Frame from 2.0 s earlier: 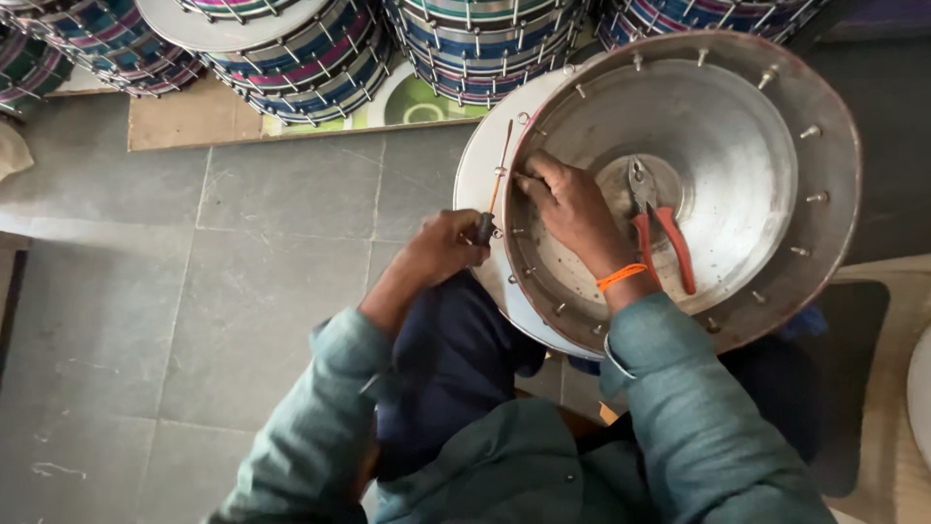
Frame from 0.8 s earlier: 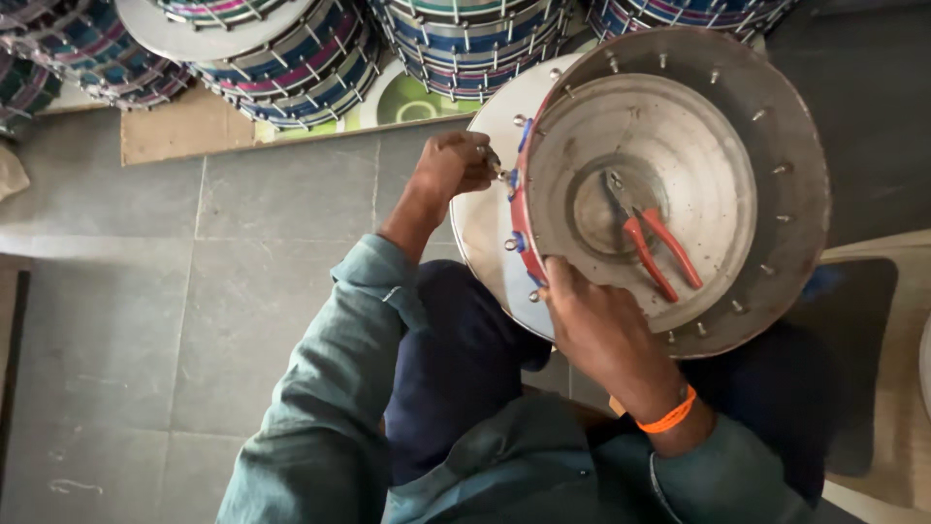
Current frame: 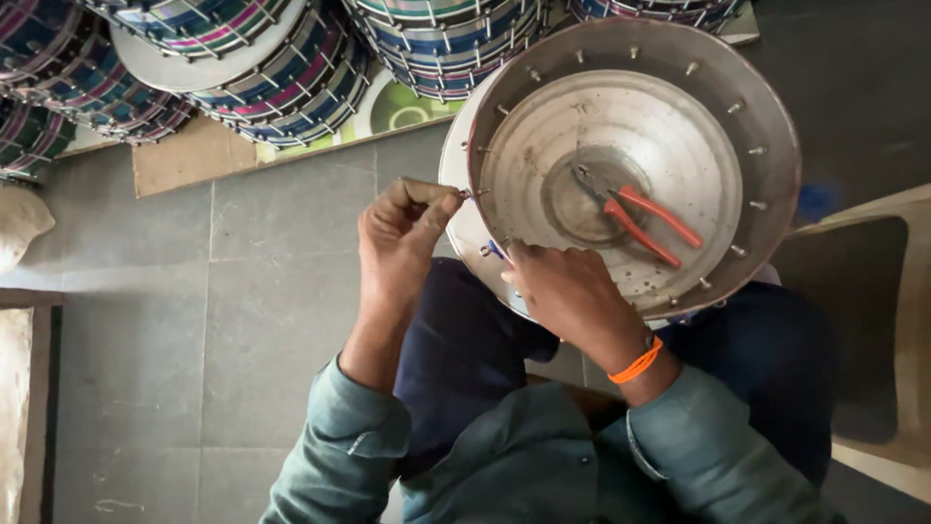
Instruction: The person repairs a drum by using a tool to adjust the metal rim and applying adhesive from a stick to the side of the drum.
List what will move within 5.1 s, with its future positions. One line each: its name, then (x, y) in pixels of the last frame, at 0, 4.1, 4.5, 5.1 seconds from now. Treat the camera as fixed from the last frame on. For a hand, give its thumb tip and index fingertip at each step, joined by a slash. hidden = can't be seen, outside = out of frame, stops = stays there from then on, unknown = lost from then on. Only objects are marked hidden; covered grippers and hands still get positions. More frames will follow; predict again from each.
metal drum shell with red side: (633, 172) hidden (526, 196) (601, 184)

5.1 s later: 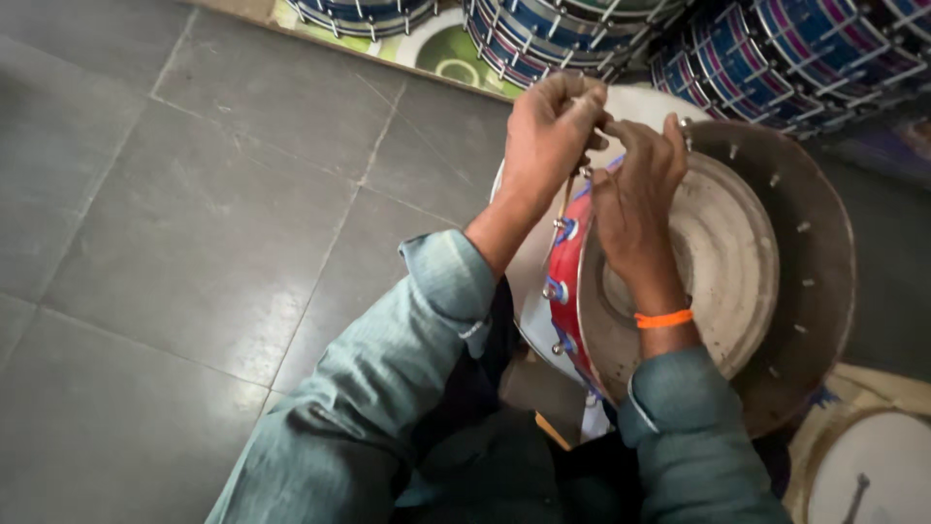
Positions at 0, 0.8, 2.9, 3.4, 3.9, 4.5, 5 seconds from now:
metal drum shell with red side: (706, 277) (726, 280) hidden hidden hidden (771, 307) (773, 310)
black-handled screwdriver: (567, 189) hidden hidden hidden hidden (593, 261) (587, 261)
left hand: (598, 94)/(598, 89) (640, 167)/(616, 165) unknown
right hand: (597, 172)/(611, 124) (629, 137)/(619, 146) unknown

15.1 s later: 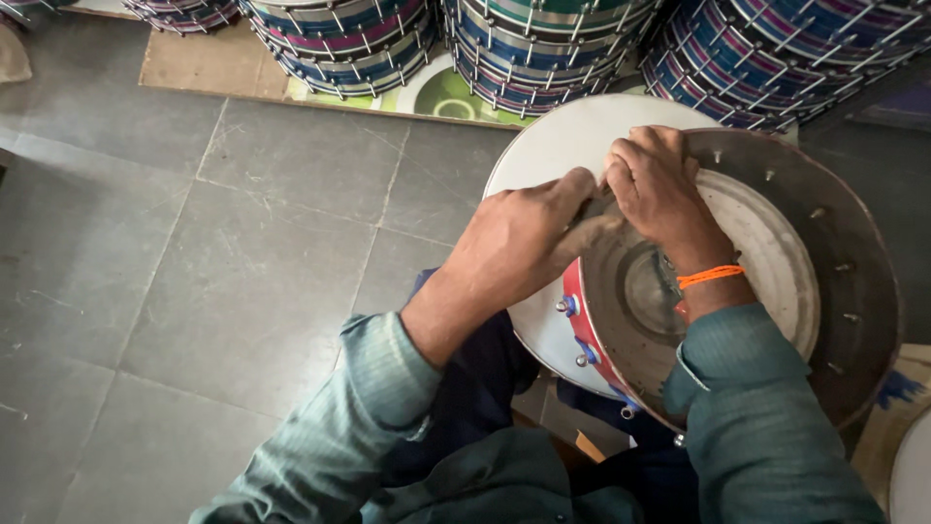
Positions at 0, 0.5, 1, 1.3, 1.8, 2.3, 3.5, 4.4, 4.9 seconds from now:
metal drum shell with red side: (735, 288) (725, 273) (729, 279) (743, 288) (736, 287) (752, 290) (748, 314) (732, 315) (734, 316)
black-handled screwdriver: hidden hidden (533, 277) (560, 274) (547, 292) (561, 281) (587, 281) (574, 286) (560, 267)
left hand: (607, 228)/(585, 192) (592, 271)/(585, 257) (512, 318)/(516, 278) (571, 320)/(578, 281) (538, 354)/(552, 298) (550, 337)/(554, 305) (584, 323)/(591, 285) (553, 309)/(577, 274) (550, 264)/(559, 254)
right hand: (611, 168)/(611, 178) (614, 167)/(610, 181) (598, 177)/(602, 179) (623, 180)/(620, 173) (625, 176)/(621, 174) (641, 185)/(641, 180) (613, 368)/(661, 307) (612, 374)/(633, 359) (603, 373)/(631, 373)

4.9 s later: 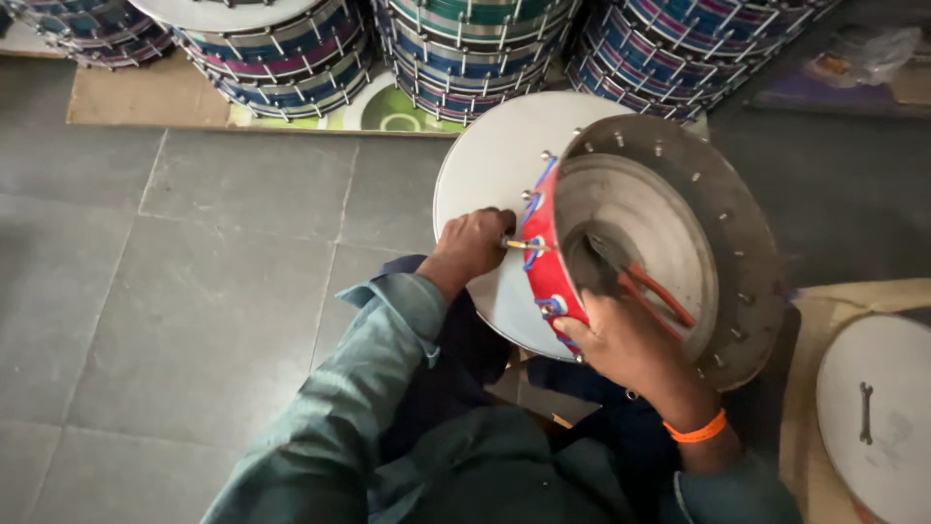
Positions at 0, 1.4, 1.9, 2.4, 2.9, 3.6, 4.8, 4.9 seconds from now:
metal drum shell with red side: (658, 255) (652, 240) (646, 237) (633, 232) (643, 231) (634, 221) (592, 217) (599, 216)
black-handled screwdriver: (509, 243) (505, 224) (490, 215) (487, 219) (485, 226) hidden hidden hidden
left hand: (500, 241)/(507, 231) (502, 231)/(491, 226) (479, 173)/(479, 186) (484, 190)/(476, 172) (476, 179)/(472, 169) (491, 130)/(499, 199) (491, 135)/(514, 201) (501, 124)/(523, 188)
right hand: (557, 324)/(581, 322) (581, 310)/(587, 281) (561, 316)/(584, 305) (549, 309)/(566, 289) (518, 140)/(516, 143) (478, 139)/(489, 146) (628, 313)/(620, 278) (602, 352)/(616, 304)

